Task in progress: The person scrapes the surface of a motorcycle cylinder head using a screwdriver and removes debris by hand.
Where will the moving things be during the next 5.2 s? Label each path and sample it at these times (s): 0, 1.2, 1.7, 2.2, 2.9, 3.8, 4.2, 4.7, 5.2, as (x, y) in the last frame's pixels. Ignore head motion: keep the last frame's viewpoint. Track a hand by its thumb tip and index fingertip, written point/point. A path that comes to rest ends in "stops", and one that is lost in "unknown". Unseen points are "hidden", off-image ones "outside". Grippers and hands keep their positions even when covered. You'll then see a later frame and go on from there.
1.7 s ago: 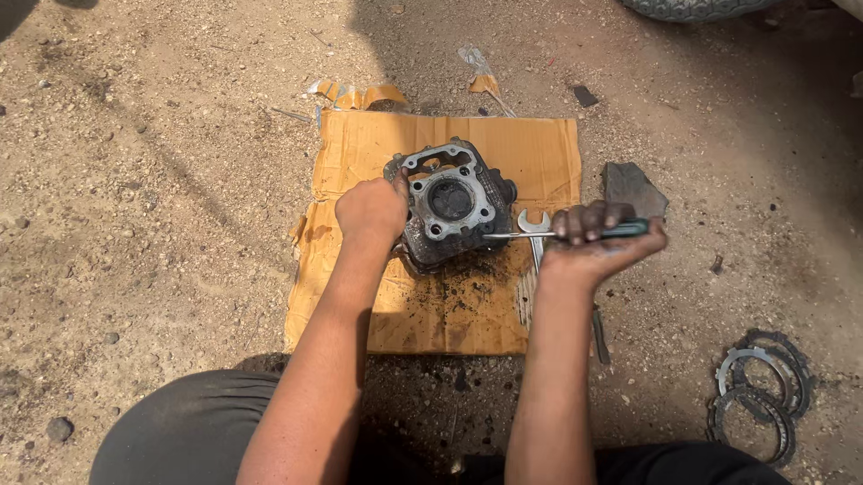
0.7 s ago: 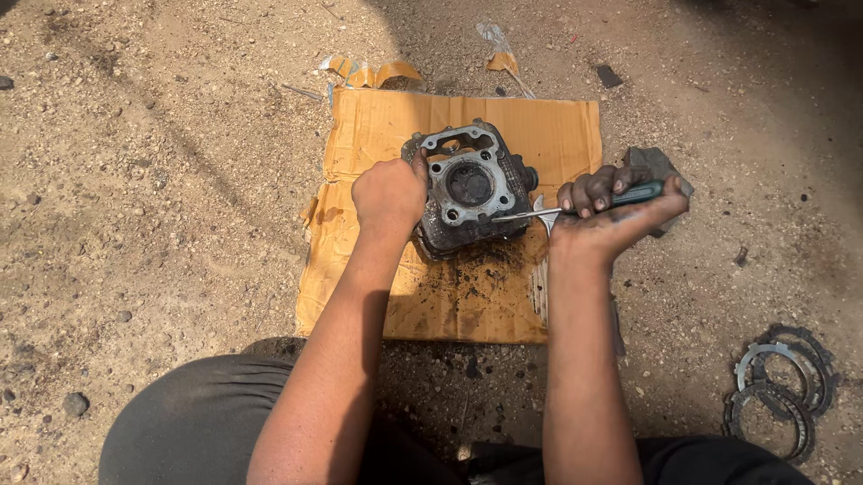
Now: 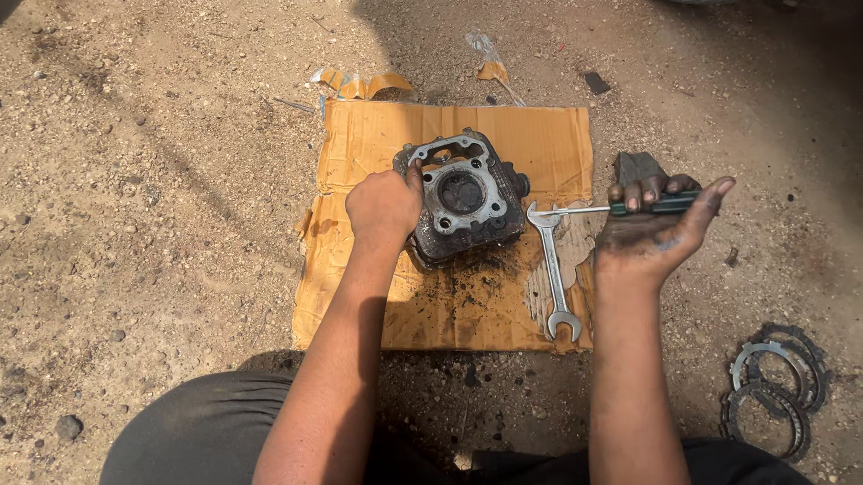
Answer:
green-handled screwdriver: (616, 207) (523, 294) (523, 311) (515, 295) (508, 300) (509, 293) (537, 289) (509, 292) (533, 299)
right hand: (723, 183)/(669, 199) (509, 337)/(521, 297) (513, 346)/(520, 311) (507, 339)/(511, 302) (512, 328)/(510, 304) (505, 335)/(504, 300) (537, 314)/(530, 305) (500, 324)/(501, 308) (531, 324)/(524, 322)

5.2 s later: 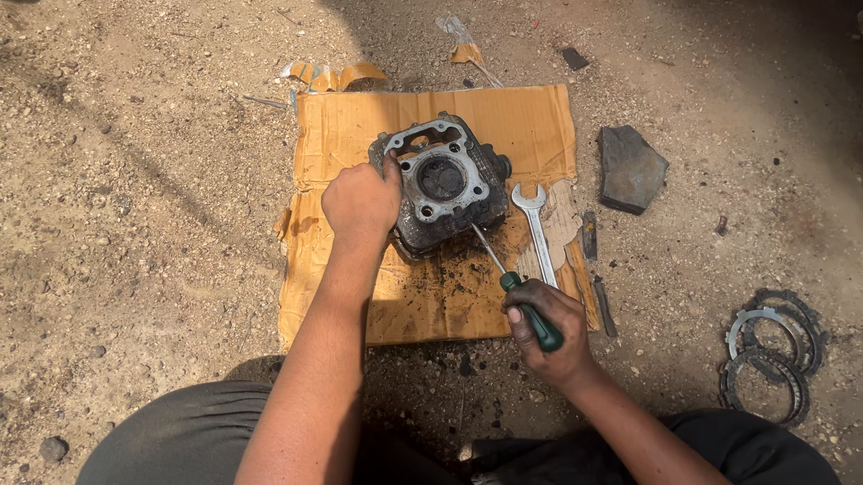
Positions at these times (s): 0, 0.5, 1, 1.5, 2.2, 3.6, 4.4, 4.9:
green-handled screwdriver: (512, 284) (507, 271) (528, 265) (514, 266) (583, 238) (539, 224) (523, 176) (500, 177)
right hand: (511, 309)/(506, 307) (505, 300)/(501, 290) (513, 293)/(518, 282) (506, 284)/(508, 286) (579, 259)/(567, 251) (541, 229)/(531, 230) (525, 154)/(517, 175) (491, 156)/(491, 173)

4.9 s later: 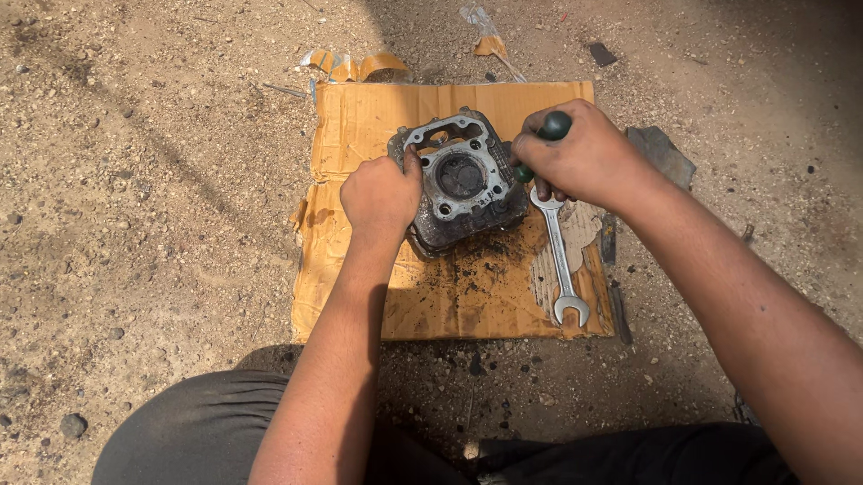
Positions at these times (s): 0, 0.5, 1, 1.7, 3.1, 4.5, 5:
green-handled screwdriver: (525, 170) (541, 260) (568, 239) (534, 135) (563, 232) (518, 266) (570, 260)
left hand: (413, 150)/(391, 184) (406, 146)/(385, 179) (408, 147)/(387, 179) (410, 150)/(389, 182) (405, 148)/(383, 181) (428, 161)/(394, 142) (563, 358)/(554, 271)
right hand: (517, 148)/(515, 165) (530, 301)/(527, 274) (584, 252)/(565, 237) (521, 105)/(534, 125) (563, 259)/(560, 248) (543, 335)/(503, 286) (531, 282)/(535, 264)

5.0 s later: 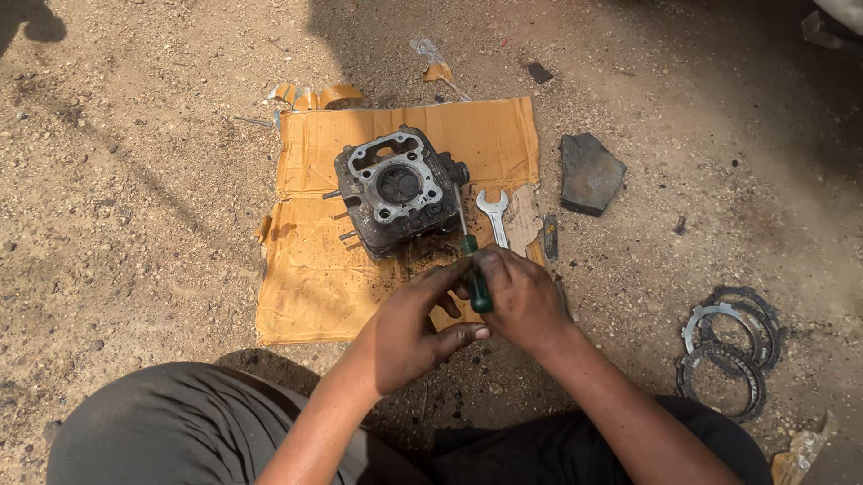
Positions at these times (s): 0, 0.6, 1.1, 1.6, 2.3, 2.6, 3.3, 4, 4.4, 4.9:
motorcycle cylinder head: (398, 189) (398, 189) (400, 194) (405, 195) (406, 197) (407, 203) (405, 203) stops
green-handled screwdriver: (471, 248) (396, 323) (348, 344) stops
small flat metal scraper blade: (550, 237) (553, 228) (557, 230) (521, 194) (471, 216) (454, 240) (472, 194) (449, 245) (443, 247) (419, 266)
left hand: (485, 337)/(474, 263) (448, 335)/(430, 331) (355, 229)/(342, 231) (378, 270)/(376, 261) (399, 231)/(393, 260) (408, 240)/(400, 261) (406, 233)/(405, 268) (393, 230)/(399, 247) (395, 231)/(401, 261) (398, 229)/(404, 261)
right hand: (474, 280)/(477, 264) (540, 235)/(553, 223) (552, 246)/(573, 235) (531, 213)/(539, 196) (481, 226)/(488, 230) (476, 241)/(477, 241) (486, 200)/(495, 204) (472, 238)/(479, 240) (467, 251)/(471, 248) (439, 271)/(443, 268)

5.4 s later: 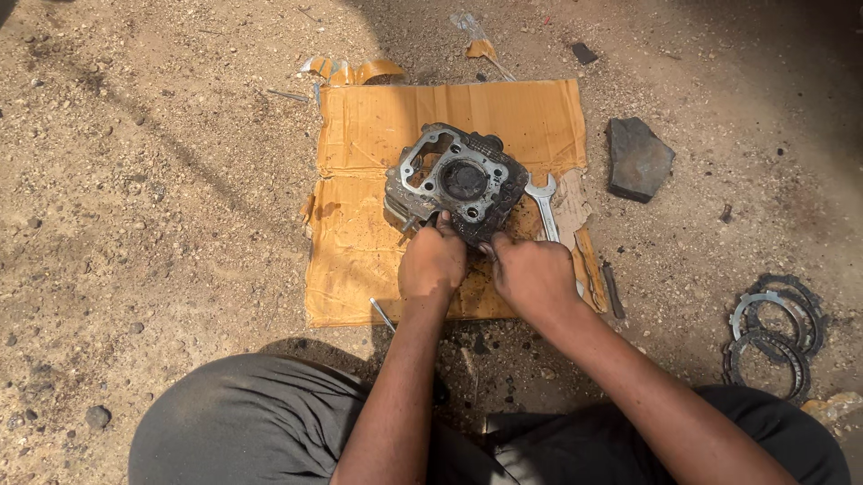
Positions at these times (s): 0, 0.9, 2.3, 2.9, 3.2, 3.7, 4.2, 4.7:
small flat metal scraper blade: (485, 248) (483, 259) (508, 233) (512, 231) (511, 231) (507, 230) (504, 229) (509, 237)
left hand: (445, 215)/(444, 249) (448, 216)/(447, 255) (446, 212)/(451, 236) (451, 212)/(450, 232) (447, 211)/(445, 226) (446, 211)/(446, 237) (445, 209)/(442, 236) (448, 212)/(445, 244)
right hand: (509, 249)/(512, 246) (502, 270)/(505, 265) (527, 245)/(519, 232) (554, 235)/(523, 216) (526, 246)/(514, 225) (552, 248)/(532, 232) (521, 236)/(506, 218) (529, 241)/(510, 217)

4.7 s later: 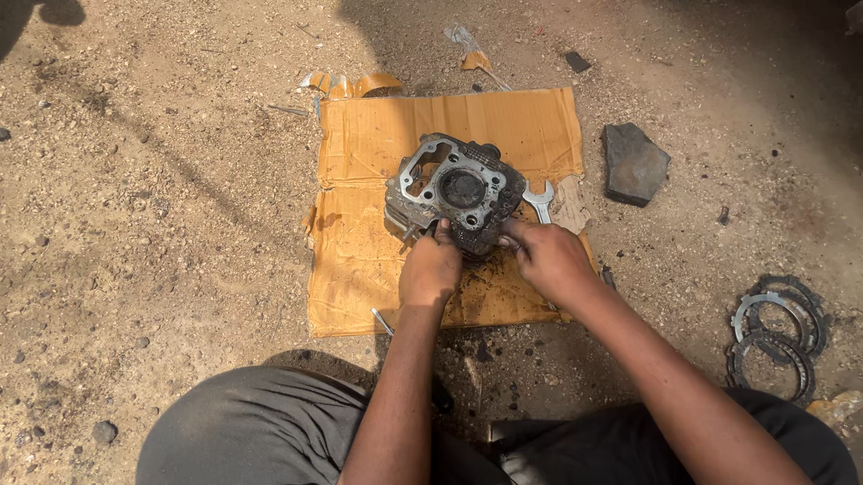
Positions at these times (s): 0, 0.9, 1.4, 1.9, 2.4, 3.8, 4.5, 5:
small flat metal scraper blade: (504, 240) (508, 217) (496, 228) (489, 237) (512, 217) (482, 242) hidden hidden
left hand: (443, 217)/(442, 248) (439, 219)/(439, 246) (443, 218)/(440, 251) (441, 215)/(440, 250) (440, 217)/(438, 248) (438, 214)/(437, 244) (434, 205)/(392, 227) (449, 207)/(414, 172)
right hand: (524, 244)/(505, 220) (517, 225)/(511, 210) (513, 228)/(504, 216) (512, 242)/(500, 221) (520, 241)/(513, 231) (498, 240)/(495, 228) (487, 244)/(482, 225) (509, 232)/(493, 210)

